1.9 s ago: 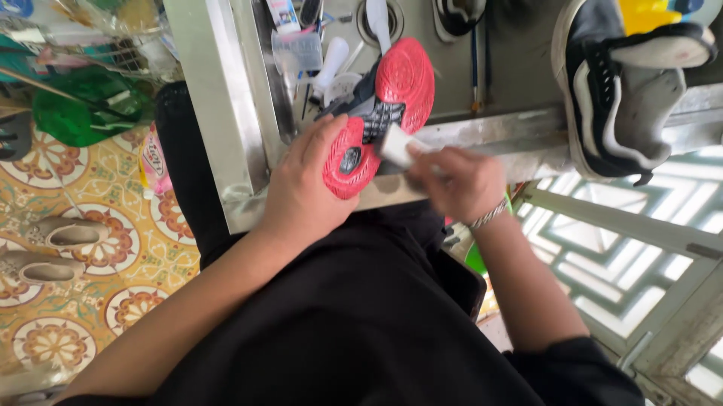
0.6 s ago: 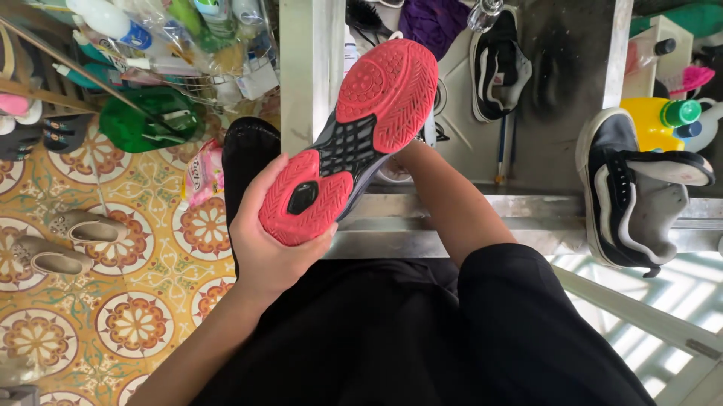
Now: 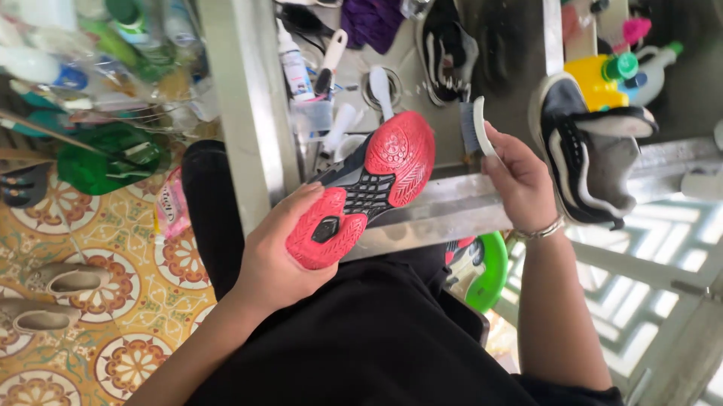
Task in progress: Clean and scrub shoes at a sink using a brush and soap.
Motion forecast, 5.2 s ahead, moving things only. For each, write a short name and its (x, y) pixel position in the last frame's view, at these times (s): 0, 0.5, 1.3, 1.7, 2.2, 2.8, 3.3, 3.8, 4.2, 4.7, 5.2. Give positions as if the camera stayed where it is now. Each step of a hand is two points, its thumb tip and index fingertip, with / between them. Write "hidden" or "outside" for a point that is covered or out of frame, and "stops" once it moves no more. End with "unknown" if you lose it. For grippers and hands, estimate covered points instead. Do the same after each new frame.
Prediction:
navy sneaker with red sole: (364, 189) (387, 197) (389, 197) (388, 198) (389, 192) (390, 191) (391, 191) (389, 190) (393, 185) (391, 181) (389, 179)
white rectangular scrub brush: (482, 133) (437, 164) (411, 181) (455, 139) (420, 179) (437, 180) (417, 203) (416, 201) (453, 181) (425, 186) (395, 198)
left hand: (333, 249)/(315, 188) (358, 249)/(355, 193) (353, 257)/(362, 207) (351, 257)/(362, 210) (354, 241)/(350, 187) (355, 241)/(351, 187) (359, 235)/(354, 183) (366, 231)/(354, 182) stops
right hand: (478, 168)/(477, 139) (444, 183)/(446, 165) (425, 208)/(420, 190) (465, 163)/(461, 147) (430, 202)/(426, 184) (454, 199)/(454, 188) (431, 226)/(426, 209) (426, 225)/(422, 208) (460, 197)/(462, 183) (436, 211)/(437, 205) (421, 222)/(412, 219)

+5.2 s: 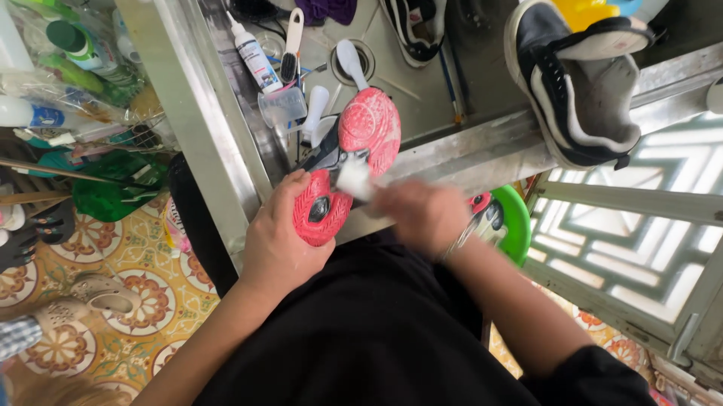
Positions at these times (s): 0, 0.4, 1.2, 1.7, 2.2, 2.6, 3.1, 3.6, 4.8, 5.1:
navy sneaker with red sole: (343, 166) (340, 169) (331, 162) (319, 164) (319, 171) (336, 123) (209, 218) (223, 206) (314, 157) (298, 162)
white rectangular scrub brush: (359, 183) (404, 156) (368, 180) (323, 184) (344, 165) (440, 54) (334, 102) hidden (361, 71) (336, 104)
left hand: (330, 223)/(303, 175) (328, 222)/(298, 174) (330, 220)/(284, 175) (327, 228)/(283, 175) (328, 229)/(280, 188) (336, 250)/(275, 207) (194, 220)/(165, 164) (225, 204)/(191, 142) (365, 122)/(342, 58) (339, 133)/(313, 57)
right hand: (392, 203)/(382, 202) (413, 174)/(414, 162) (384, 201)/(376, 183) (343, 196)/(333, 183) (365, 187)/(352, 164) (386, 106)/(386, 100) (354, 119)/(345, 112) (354, 154)/(343, 150) (398, 128)/(382, 100) (364, 137)/(362, 112)

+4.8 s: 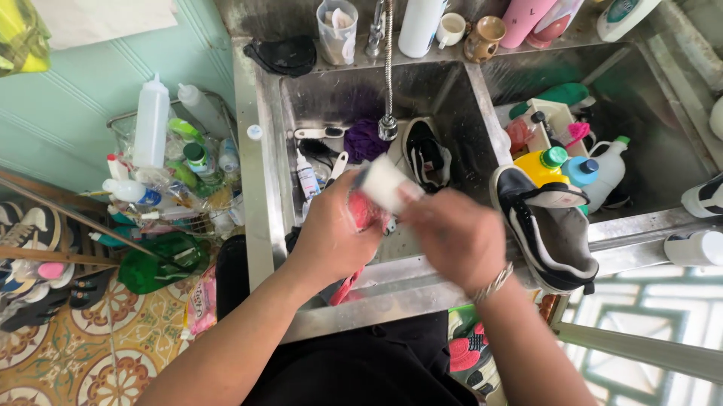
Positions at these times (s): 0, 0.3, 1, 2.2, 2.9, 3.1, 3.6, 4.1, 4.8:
navy sneaker with red sole: (356, 231) (346, 232) (325, 226) (307, 235) (309, 237) (307, 233) (325, 236) (329, 225) (334, 221)
white rectangular scrub brush: (391, 189) (373, 205) (365, 212) (355, 229) (332, 235) (323, 240) (347, 211) (363, 214) (377, 211)
left hand: (389, 217)/(381, 183) (373, 220)/(367, 180) (305, 189)/(327, 184) (274, 212)/(288, 198) (289, 209)/(304, 198) (289, 207)/(307, 196) (288, 195)/(318, 185) (280, 180)/(326, 173) (323, 186)/(329, 179)
right hand: (407, 222)/(400, 205) (386, 227)/(387, 211) (371, 236)/(373, 218) (361, 253)/(364, 246) (352, 257)/(353, 242) (350, 260)/(346, 241) (364, 245)/(360, 231) (370, 241)/(366, 218) (383, 239)/(378, 220)

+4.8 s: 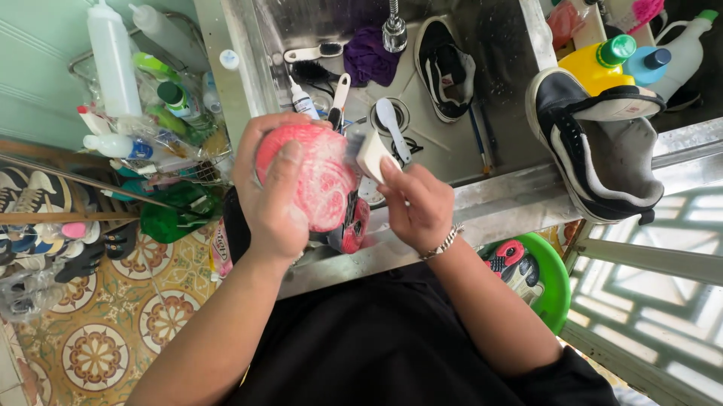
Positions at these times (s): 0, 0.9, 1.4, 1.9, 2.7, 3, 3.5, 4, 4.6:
navy sneaker with red sole: (316, 184) (296, 209) (289, 234) (262, 263) (251, 288) (255, 290) (290, 262) (307, 228) (308, 220)
white rectangular scrub brush: (375, 158) (337, 192) (347, 195) (338, 224) (343, 218) (369, 169) (375, 174) (381, 178) (363, 213)
left hand: (292, 144)/(304, 129) (279, 195)/(277, 166) (282, 231)/(256, 203) (263, 266)/(208, 261) (238, 307)/(173, 305) (223, 326)/(175, 307) (272, 336)/(244, 322) (294, 296)/(288, 281) (296, 292)/(281, 271)
right hand: (386, 188)/(377, 169) (360, 220)/(356, 195) (358, 221)/(359, 204) (356, 248)/(354, 232) (358, 243)/(355, 228) (382, 187)/(391, 191) (386, 188)/(381, 184) (399, 193)/(397, 177) (385, 224)/(374, 210)

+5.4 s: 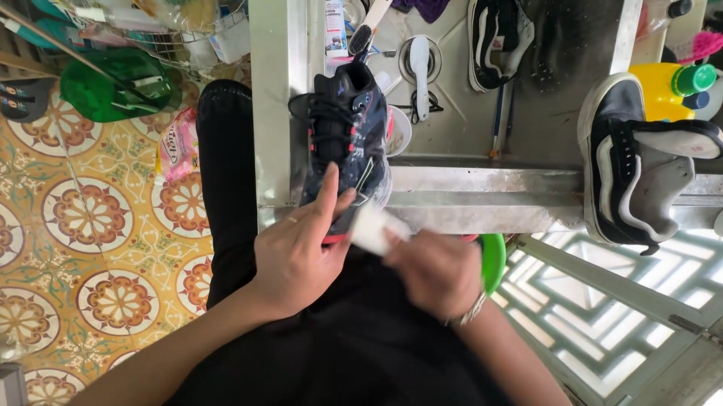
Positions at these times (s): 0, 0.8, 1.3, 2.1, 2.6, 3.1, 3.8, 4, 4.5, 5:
navy sneaker with red sole: (345, 147) (339, 146) (319, 164) (316, 162) (329, 137) (351, 127) (450, 118) (452, 109) (438, 139) (344, 139)
white rectangular scrub brush: (378, 230) (393, 183) (381, 156) (424, 105) (483, 119) (585, 145) (666, 180) (635, 192) (510, 184) (398, 185)
left hand: (357, 219)/(335, 164) (329, 220)/(318, 168) (272, 245)/(263, 215) (234, 234)/(226, 204) (281, 196)/(340, 162) (437, 166)/(498, 79) (500, 181)/(607, 83) (504, 175)/(609, 86) (427, 191)/(429, 117) (337, 200)/(298, 136)
right hand: (400, 235)/(396, 219) (407, 201)/(407, 186) (395, 193)/(391, 176) (433, 129)/(433, 118) (396, 148)/(393, 142) (505, 187)/(521, 151) (550, 201)/(569, 186) (534, 209)/(542, 196) (461, 210)/(468, 195) (385, 214)/(383, 194)

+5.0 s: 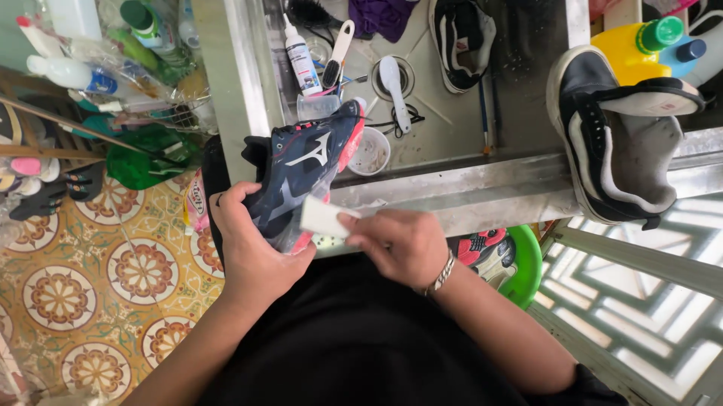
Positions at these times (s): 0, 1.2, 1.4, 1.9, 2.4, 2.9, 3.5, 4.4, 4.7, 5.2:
navy sneaker with red sole: (303, 178) (311, 200) (309, 186) (282, 227) (273, 212) (280, 210) (249, 197) (333, 184) stops
white rectangular scrub brush: (328, 219) (441, 111) (447, 124) stops
white oval-headed brush: (393, 88) (393, 88) (393, 88) (393, 88) (395, 84) (386, 103) (370, 139) (395, 141) (391, 150) (351, 188)
left hand: (310, 232)/(256, 185) (284, 270)/(279, 261) (254, 246)/(273, 244) (211, 297)/(215, 271) (277, 260)/(256, 235) (238, 208)/(260, 225) (213, 217)/(231, 205) (371, 234)/(381, 217) (376, 238)/(386, 215) (380, 253)/(387, 212)
right hand: (352, 239)/(346, 221) (451, 133)/(452, 119) (467, 144)/(462, 131) (401, 130)/(409, 119) (405, 106)/(416, 95) (368, 159)/(366, 154) (396, 150)/(391, 136) (395, 186)/(395, 158) (396, 196)/(395, 169) (402, 204)/(394, 178)

